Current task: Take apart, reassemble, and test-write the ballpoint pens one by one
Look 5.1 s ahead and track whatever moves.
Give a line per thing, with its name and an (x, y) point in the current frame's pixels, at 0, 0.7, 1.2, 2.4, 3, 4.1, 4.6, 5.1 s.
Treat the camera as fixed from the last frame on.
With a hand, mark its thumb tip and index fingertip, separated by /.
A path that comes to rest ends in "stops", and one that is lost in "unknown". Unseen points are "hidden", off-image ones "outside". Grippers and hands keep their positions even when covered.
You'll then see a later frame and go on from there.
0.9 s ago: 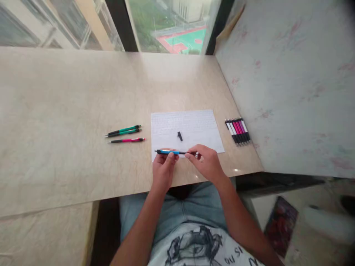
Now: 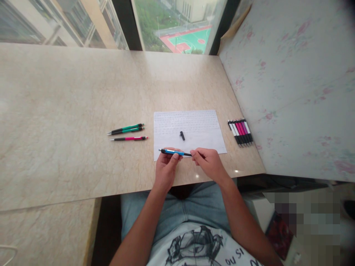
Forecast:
black rubber pen grip: (183, 136) (183, 136) (189, 135) (200, 157) (190, 155) stops
silver pen tip cone: (180, 134) (180, 134) (180, 134) (180, 134) (180, 134) (184, 137) (197, 155) (195, 155)
right hand: (191, 152)/(193, 163) (185, 141)/(181, 130) (191, 138)/(187, 132) (197, 158)/(194, 157) (200, 150)/(194, 151) (184, 139)/(181, 139) (200, 156)/(199, 154) (196, 156)/(195, 155)

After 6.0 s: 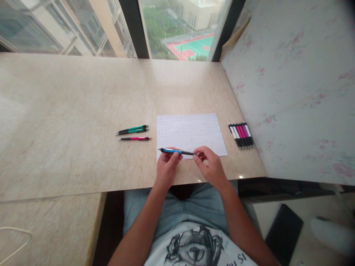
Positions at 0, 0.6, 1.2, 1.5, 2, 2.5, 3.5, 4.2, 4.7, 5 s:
blue ballpoint pen: (177, 151) (178, 152) (177, 153) (177, 152) (178, 151) (186, 153) (211, 146) stops
black rubber pen grip: (189, 153) (188, 155) (188, 154) (187, 154) (188, 156) (186, 166) (205, 154) stops
silver pen tip cone: (195, 154) (194, 158) hidden hidden hidden (186, 173) (201, 161) (198, 160) stops
left hand: (178, 153)/(176, 151) (178, 154)/(176, 151) (179, 154)/(176, 151) (179, 154)/(176, 151) (182, 154)/(180, 149) (187, 157)/(186, 155) (184, 155)/(186, 156) stops
right hand: (195, 156)/(194, 156) (197, 154)/(195, 161) (196, 155)/(195, 163) (195, 155)/(194, 163) (192, 160)/(189, 159) (187, 164)/(186, 147) (212, 147)/(220, 136) (210, 149)/(223, 134) stops

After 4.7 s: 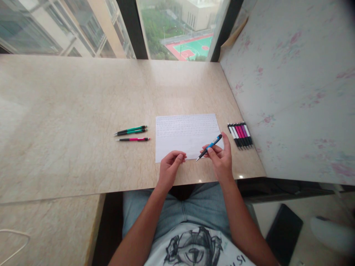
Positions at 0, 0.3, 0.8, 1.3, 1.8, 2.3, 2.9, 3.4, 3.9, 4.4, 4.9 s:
blue ballpoint pen: (210, 147) (210, 147) (213, 146) (225, 140) (218, 135) (217, 134) (217, 134) (217, 134) (216, 134) (216, 134) (223, 133)
black rubber pen grip: (202, 154) (202, 154) (204, 153) (213, 146) (208, 133) (206, 134) (206, 133) (206, 133) (206, 133) (206, 134) (212, 130)
silver pen tip cone: (197, 160) (198, 159) (200, 157) (208, 149) (203, 132) (201, 134) (202, 133) (202, 133) (202, 133) (202, 133) (207, 129)
left hand: (183, 156)/(185, 156) (183, 156)/(185, 156) (182, 156)/(185, 156) (187, 161)/(190, 159) (191, 162)/(195, 158) stops
right hand: (210, 149)/(222, 134) (210, 148)/(222, 134) (212, 148)/(226, 134) (213, 133)/(214, 134) (206, 128)/(205, 133) (204, 129)/(205, 136) (206, 129)/(206, 136) (205, 128)/(207, 136) (205, 129)/(206, 136) (206, 129)/(207, 137) (212, 126)/(211, 132)

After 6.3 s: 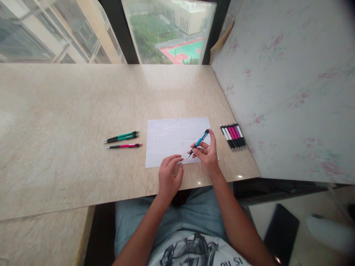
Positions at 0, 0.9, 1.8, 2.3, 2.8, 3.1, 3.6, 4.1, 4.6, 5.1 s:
blue ballpoint pen: (199, 143) (199, 144) (218, 143) (223, 137) stops
black rubber pen grip: (192, 151) (193, 153) (222, 150) (227, 146) stops
silver pen tip cone: (188, 157) (189, 159) hidden hidden hidden hidden hidden (231, 152) stops
black rubber pen grip: (115, 147) (115, 147) (115, 147) (115, 147) (115, 147) (115, 147) (115, 147) (115, 147) (131, 153) (148, 160)
silver pen tip cone: (108, 148) (108, 148) (108, 148) (108, 148) (108, 148) (108, 148) (108, 148) (108, 148) (128, 155) (150, 163)
left hand: (179, 165)/(184, 161) (180, 166)/(184, 162) (177, 168)/(180, 161) (177, 168)/(179, 160) (176, 168)/(179, 160) (176, 168)/(178, 159) (176, 168)/(179, 159) (166, 164)/(168, 157) (125, 154)/(129, 146) (122, 156)/(125, 152)
right hand: (194, 150)/(209, 131) (194, 150)/(210, 131) (220, 148)/(221, 146) (226, 143)/(226, 141) (226, 144)/(227, 141) (228, 144)/(227, 142) (228, 143)/(228, 143) (200, 150)/(201, 145) (195, 155)/(191, 152) (192, 155)/(187, 154)

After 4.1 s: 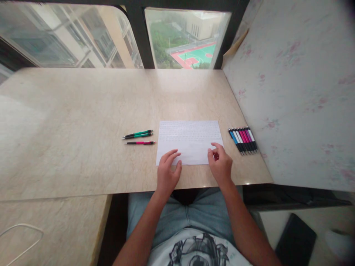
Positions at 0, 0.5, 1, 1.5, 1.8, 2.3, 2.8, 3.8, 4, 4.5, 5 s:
pink ballpoint pen: (140, 143) (140, 144) (138, 147) (172, 158) (182, 159) (182, 160) (181, 162) (181, 165) (179, 163) stops
black rubber pen grip: (131, 143) (146, 150) (162, 157) (181, 165) (191, 166) (193, 162) (192, 164) (193, 165) (191, 166) (191, 164) (191, 162)
silver pen tip cone: (125, 143) (143, 151) (164, 159) (187, 169) hidden hidden hidden hidden hidden (197, 165) (198, 163)
left hand: (178, 161)/(180, 155) (141, 149)/(144, 143) (138, 151)/(140, 148) (172, 158)/(169, 155) (183, 160)/(180, 154) (184, 162)/(185, 161) (186, 163)/(186, 163) (187, 165)/(188, 164) (185, 165)/(187, 165) (184, 162)/(185, 163) (184, 162)/(185, 161)
right hand: (211, 151)/(211, 145) (205, 155)/(202, 152) (202, 155)/(198, 153) (203, 157)/(199, 155) (198, 164)/(196, 174) (201, 159)/(199, 171) (199, 163)/(199, 172) (199, 163)/(199, 174) (198, 167)/(197, 176) (197, 167)/(195, 167) (197, 166)/(197, 163)

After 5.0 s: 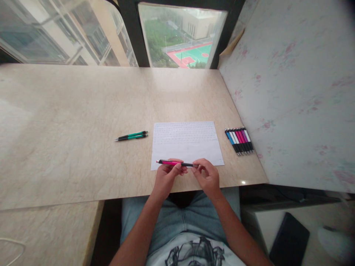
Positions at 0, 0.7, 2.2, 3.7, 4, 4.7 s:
pink ballpoint pen: (175, 163) (175, 163) (165, 155) (165, 155) (164, 155) (169, 159)
black rubber pen grip: (187, 165) (187, 165) (176, 156) (191, 156) (187, 141) (180, 142)
silver pen tip cone: (195, 166) (194, 165) (186, 142) (179, 141) stops
left hand: (181, 164)/(182, 164) (180, 164)/(181, 163) (171, 156)/(173, 155) (170, 156)/(171, 154) (168, 155)/(169, 154) (175, 160)/(177, 161)
right hand: (194, 168)/(193, 165) (195, 168)/(193, 168) (190, 146)/(185, 142) (195, 159)/(193, 157) (188, 144)/(187, 141) (182, 161)/(183, 170)

